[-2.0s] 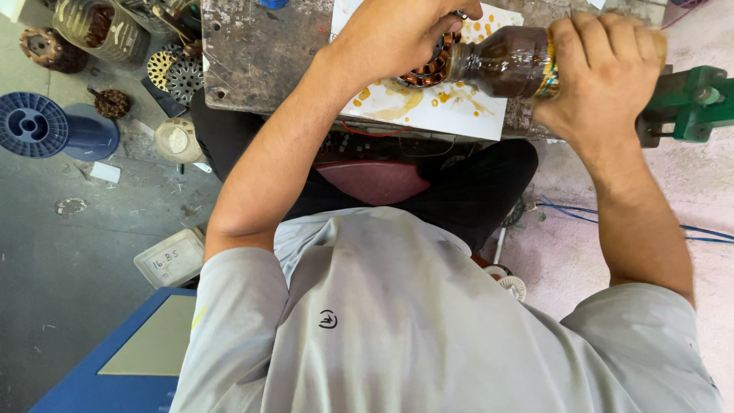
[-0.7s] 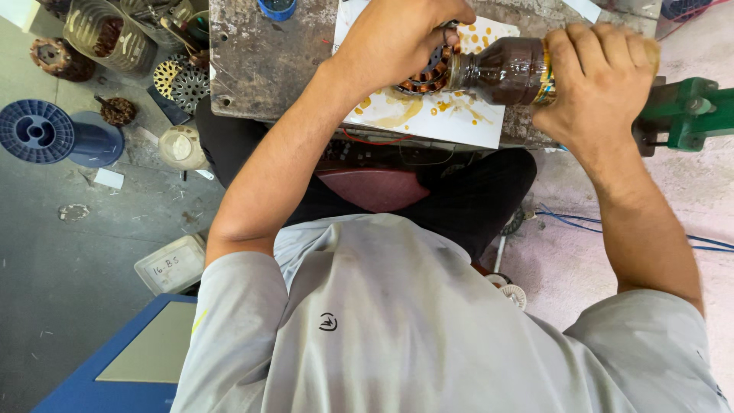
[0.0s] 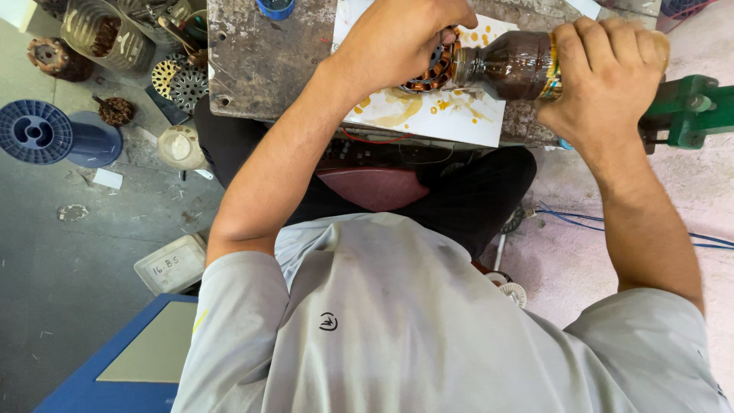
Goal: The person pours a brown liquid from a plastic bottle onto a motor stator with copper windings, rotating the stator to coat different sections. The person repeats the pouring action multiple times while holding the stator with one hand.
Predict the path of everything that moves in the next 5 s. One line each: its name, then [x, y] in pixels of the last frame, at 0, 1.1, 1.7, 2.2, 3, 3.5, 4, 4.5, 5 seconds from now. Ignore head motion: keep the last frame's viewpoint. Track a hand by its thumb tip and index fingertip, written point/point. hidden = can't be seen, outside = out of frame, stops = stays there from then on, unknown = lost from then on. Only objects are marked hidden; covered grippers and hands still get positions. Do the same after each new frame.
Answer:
plastic bottle of brown liquid: [544, 65] [539, 65] [546, 62] [549, 61] [635, 100] [628, 103] [625, 105] stops
motor stator with copper windings: [424, 60] [423, 58] [426, 57] [430, 55] [451, 49] [447, 57] [452, 56] [455, 56] [450, 52]
left hand: [447, 31]/[468, 19] [432, 42]/[466, 30] [432, 47]/[463, 31] [432, 47]/[466, 34] [474, 44]/outside [482, 41]/[460, 24] [487, 35]/[474, 17] [473, 32]/outside outside
right hand: [577, 83]/[568, 47] [571, 79]/[567, 48] [574, 81]/[569, 47] [573, 82]/[573, 45] [574, 101]/[653, 81] [565, 106]/[670, 107] [559, 110]/[661, 111] stops

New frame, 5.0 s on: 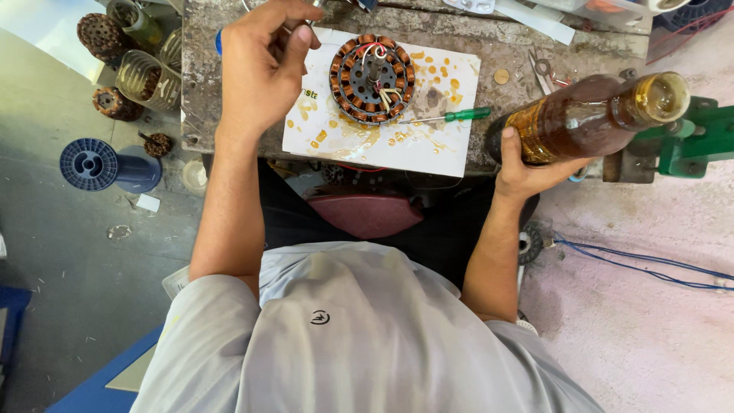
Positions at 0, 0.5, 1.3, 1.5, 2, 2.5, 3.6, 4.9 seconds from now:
motor stator with copper windings: [372, 80] [372, 80] [410, 56] [433, 62] [472, 33] [454, 57] stops
left hand: [307, 27]/[316, 16] [313, 66]/[308, 43] [439, 31]/[434, 12] [454, 37]/[451, 17] [507, 2]/outside [471, 127]/[467, 89] [441, 211]/[470, 169] unknown
right hand: [513, 127]/[620, 116] [516, 129]/[618, 120] [509, 126]/[614, 118] [507, 123]/[610, 116] [510, 124]/[613, 117] [506, 124]/[614, 123] [509, 120]/[628, 121] [498, 116]/[605, 128]

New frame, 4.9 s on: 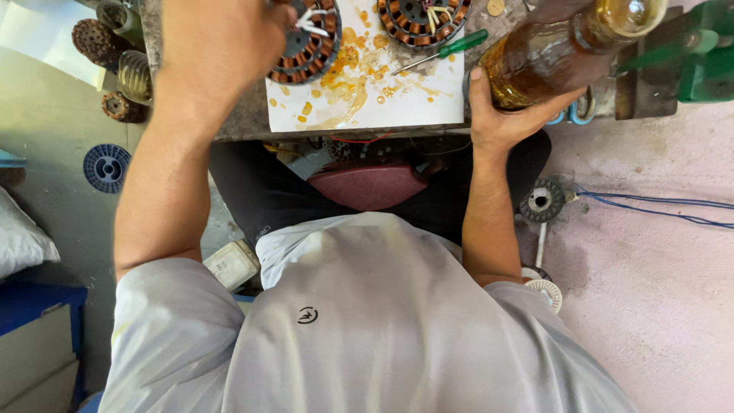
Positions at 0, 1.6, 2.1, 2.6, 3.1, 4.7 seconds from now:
plastic bottle of brown liquid: [556, 55] [514, 46] [532, 74] [535, 74] [537, 72] [383, 51]
motor stator with copper windings: hidden [190, 63] [231, 65] [226, 67] [239, 61] [230, 61]
right hand: [480, 72]/[600, 70] [448, 75]/[560, 13] [473, 76]/[573, 38] [475, 76]/[572, 40] [469, 77]/[567, 40] [401, 84]/[380, 15]

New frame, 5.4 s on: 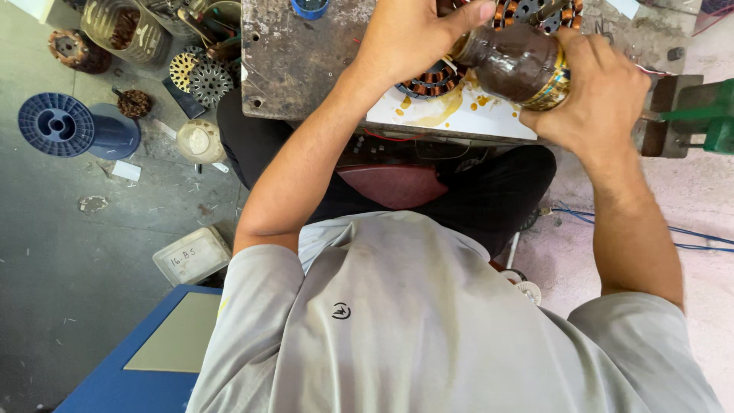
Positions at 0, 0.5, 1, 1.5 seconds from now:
left hand: [489, 7]/[474, 1] [488, 12]/[472, 3] [480, 4]/[466, 0] [486, 27]/[480, 11]
right hand: [526, 106]/[555, 42] [536, 116]/[556, 55] [541, 104]/[562, 50] [543, 102]/[563, 43]

